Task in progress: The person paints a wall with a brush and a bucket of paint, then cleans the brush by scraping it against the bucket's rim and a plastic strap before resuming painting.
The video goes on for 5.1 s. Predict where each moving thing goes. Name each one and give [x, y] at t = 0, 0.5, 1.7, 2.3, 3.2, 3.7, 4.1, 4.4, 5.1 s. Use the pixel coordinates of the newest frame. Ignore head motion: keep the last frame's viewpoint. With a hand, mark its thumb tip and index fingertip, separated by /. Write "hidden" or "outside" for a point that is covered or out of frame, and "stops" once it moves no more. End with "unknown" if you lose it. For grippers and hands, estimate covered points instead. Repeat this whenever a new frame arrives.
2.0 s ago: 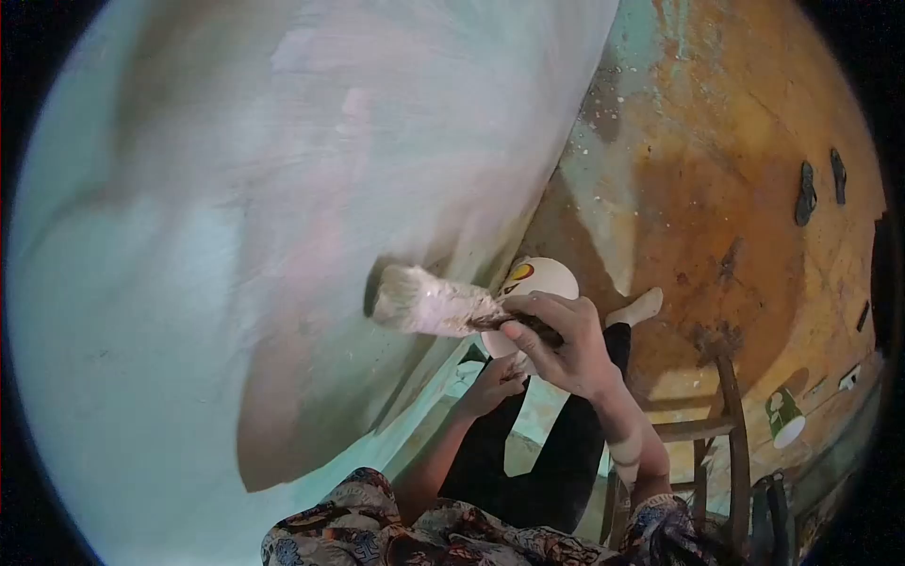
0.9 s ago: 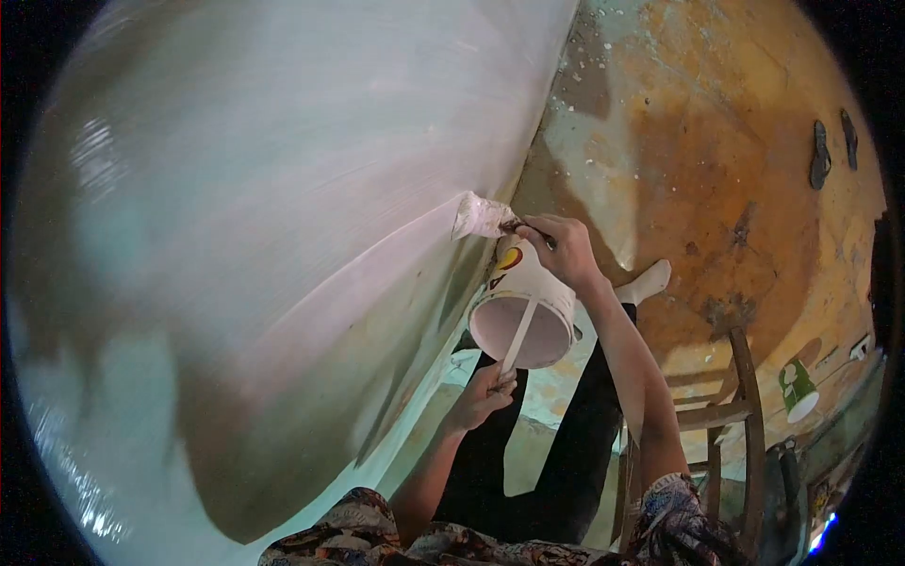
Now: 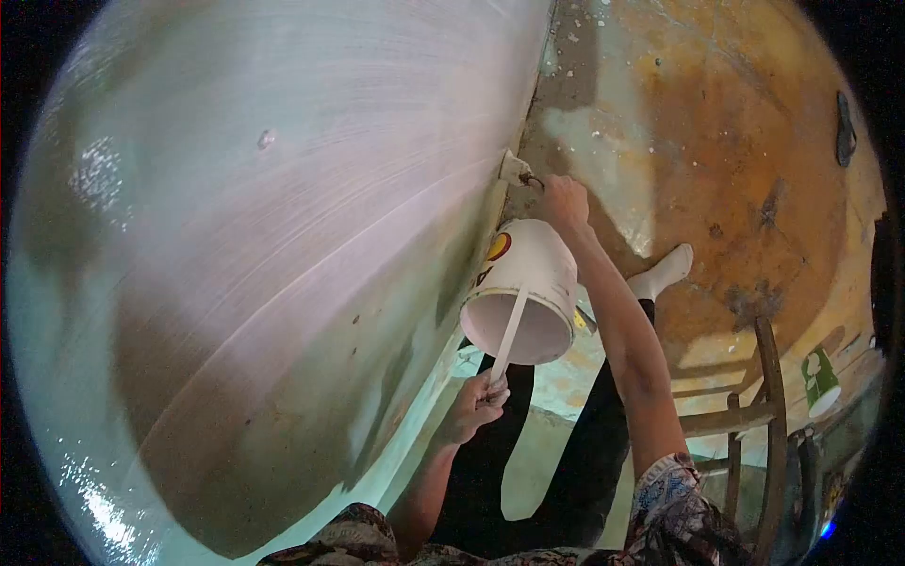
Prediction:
wide paintbrush with dark handle: [522, 174] [402, 327] [515, 169] [544, 146] [428, 261] [413, 295] [516, 184] [546, 166] [536, 154]
white paint bucket with strap handle: [522, 293] [514, 330] [508, 315] [523, 298] [514, 307] [518, 316] [510, 317] stops
left hand: [505, 408]/[488, 394] [500, 442]/[491, 429] [495, 428]/[483, 411] [498, 418]/[480, 407] [488, 428]/[484, 410] [489, 443]/[473, 426] [492, 434]/[475, 417] [487, 441]/[487, 422] [490, 440]/[479, 428]
right hand: [535, 185]/[543, 185] [449, 372]/[466, 353] [541, 186]/[543, 175] [562, 160]/[567, 161] [477, 319]/[504, 294] [449, 308]/[448, 286] [535, 197]/[543, 194] [561, 183]/[573, 188] [548, 161]/[559, 167]

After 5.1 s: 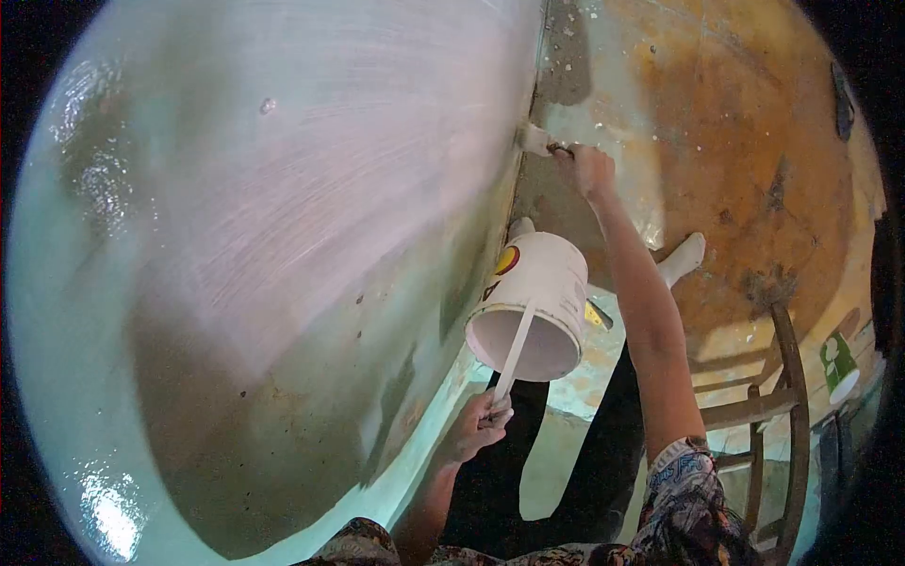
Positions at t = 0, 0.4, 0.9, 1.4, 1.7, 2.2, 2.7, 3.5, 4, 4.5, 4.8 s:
wide paintbrush with dark handle: [546, 144] [517, 143] [160, 552] [545, 127] [631, 213] [763, 420] [787, 417] outside hidden hidden outside
white paint bucket with strap handle: [529, 306] [525, 313] [531, 327] [509, 361] [457, 414] outside outside outside outside outside outside
left hand: [509, 426]/[498, 414] [508, 431]/[497, 413] [486, 482]/[491, 451] [481, 479]/[502, 437] [451, 512]/[462, 483] outside outside outside outside outside unknown
right hand: [557, 150]/[568, 156] [542, 175]/[558, 180] outside [564, 139]/[569, 139] [645, 229]/[655, 227] [756, 445]/[745, 441] [791, 430]/[776, 445] outside unknown

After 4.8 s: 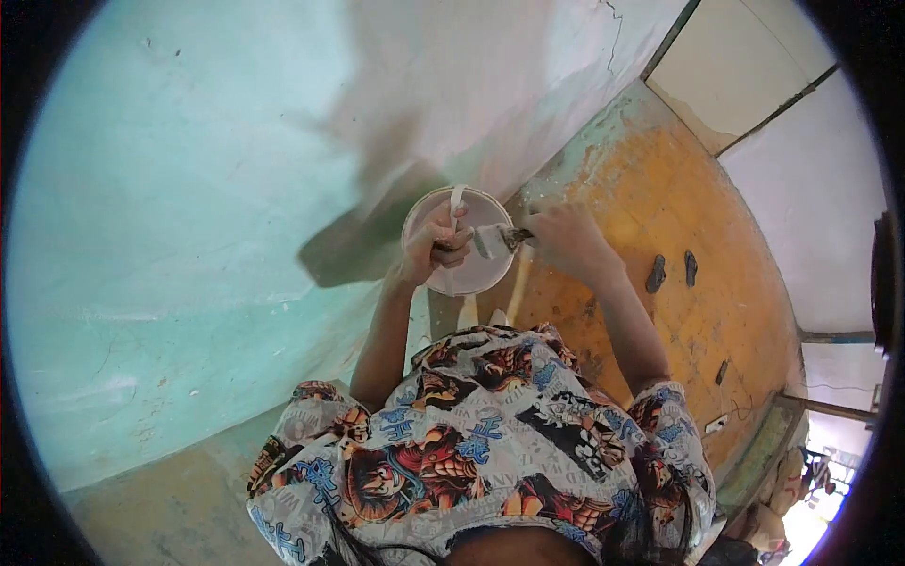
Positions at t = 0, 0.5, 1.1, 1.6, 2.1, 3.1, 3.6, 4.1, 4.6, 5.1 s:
wide paintbrush with dark handle: [506, 239] [485, 252] [489, 255] [491, 243] [494, 248] [481, 254] [501, 243] [472, 262] [473, 260] [489, 241]
white paint bucket with strap handle: [458, 241] [463, 240] [477, 235] [466, 241] [454, 245] [451, 242] stops
left hand: [451, 232]/[462, 216] [456, 219]/[474, 209] [471, 215]/[484, 206] [463, 224]/[476, 213] [450, 229]/[460, 222] [451, 224]/[461, 216] [441, 215]/[455, 215] [453, 215]/[461, 211] stops
right hand: [539, 236]/[539, 232] [493, 241]/[502, 245] [483, 239]/[485, 240] [506, 237]/[509, 236] [520, 251]/[519, 245] [497, 245]/[499, 244] [529, 248]/[525, 239] [480, 256]/[481, 254] [466, 247]/[467, 247] [512, 247]/[510, 239]

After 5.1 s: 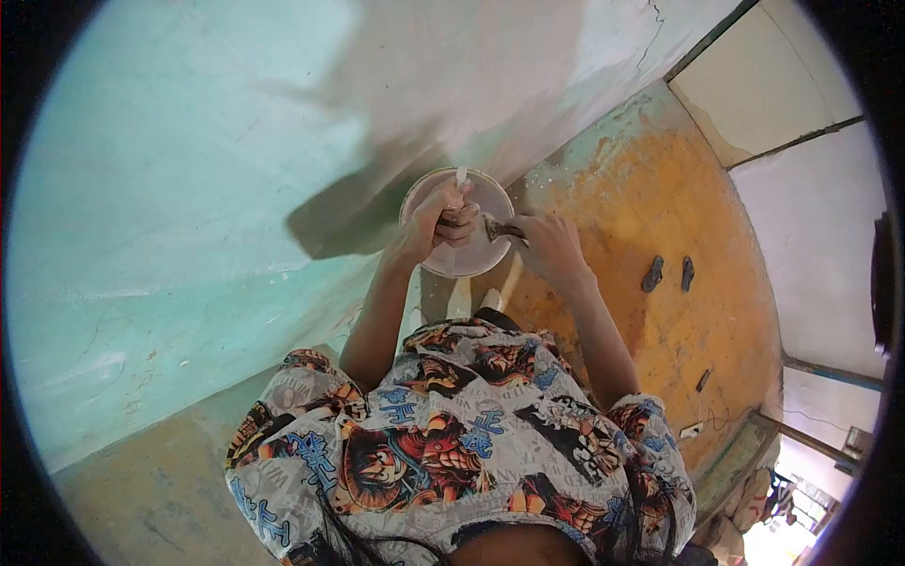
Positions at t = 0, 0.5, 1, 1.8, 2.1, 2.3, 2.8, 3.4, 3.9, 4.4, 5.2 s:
wide paintbrush with dark handle: [493, 229] [528, 216] [571, 200] [602, 206] [599, 209] [546, 233] [523, 261] [523, 271] [527, 264] [553, 255] [512, 146]
white paint bucket with strap handle: [457, 222] [458, 223] [465, 228] [467, 225] [467, 226] [465, 225] [472, 232] [482, 237] [482, 222] [507, 208] [472, 225]
left hand: [458, 197]/[469, 194] [459, 199]/[456, 199] [461, 201]/[473, 201] [462, 200]/[473, 198] [462, 201]/[474, 198] [459, 202]/[469, 195] [467, 217]/[470, 210] [465, 223]/[467, 219] [464, 213]/[464, 214] [488, 214]/[481, 215] [468, 258]/[463, 256]
right hand: [515, 237]/[514, 230] [563, 246]/[564, 228] [605, 244]/[614, 225] [631, 255]/[646, 240] [628, 256]/[641, 240] [571, 272]/[576, 259] [542, 287]/[547, 275] [545, 297]/[548, 281] [543, 283]/[547, 278] [563, 271]/[568, 270] [524, 160]/[524, 158]

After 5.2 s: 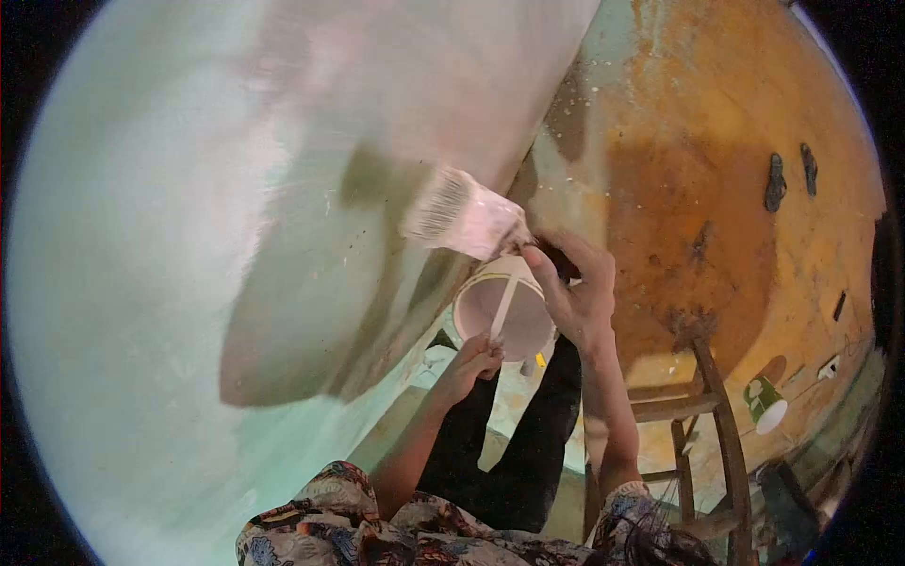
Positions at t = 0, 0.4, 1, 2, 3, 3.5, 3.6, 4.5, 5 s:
wide paintbrush with dark handle: [502, 231] [401, 204] [407, 189] [493, 209] [532, 222] [526, 216] [524, 216] [387, 232] [375, 203]
right hand: [524, 254]/[530, 239] [433, 220]/[444, 201] [438, 204]/[448, 189] [509, 219]/[513, 214] [538, 226]/[547, 231] [532, 221]/[540, 227] [530, 223]/[537, 229] [418, 257]/[435, 239] [407, 226]/[419, 208]

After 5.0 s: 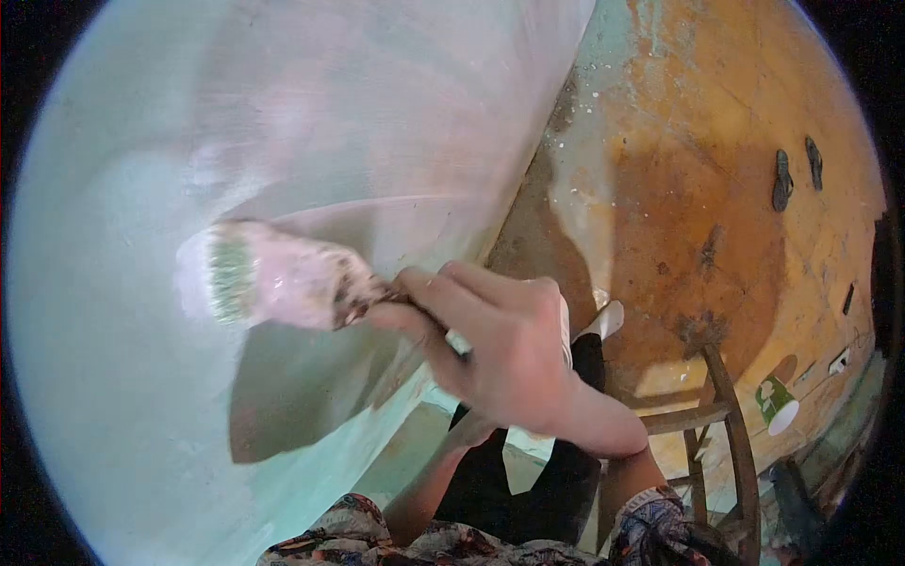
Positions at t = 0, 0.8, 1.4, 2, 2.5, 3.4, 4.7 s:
wide paintbrush with dark handle: [339, 287] [510, 214] [533, 214] [501, 235] [400, 301] [344, 252] [538, 207]
white paint bucket with strap handle: [534, 328] [526, 306] [525, 300] [524, 309] [513, 321] [496, 347] [522, 301]
left hand: [513, 416]/[516, 404] [519, 378]/[512, 368] [522, 363]/[512, 357] [517, 378]/[509, 369] [506, 407]/[511, 392] [494, 410]/[503, 390] [516, 361]/[517, 357]
right hand: [395, 317]/[410, 286] [522, 224]/[525, 221] [538, 221]/[544, 225] [513, 247]/[522, 252] [442, 340]/[456, 319] [390, 277]/[400, 252] [544, 210]/[550, 212]

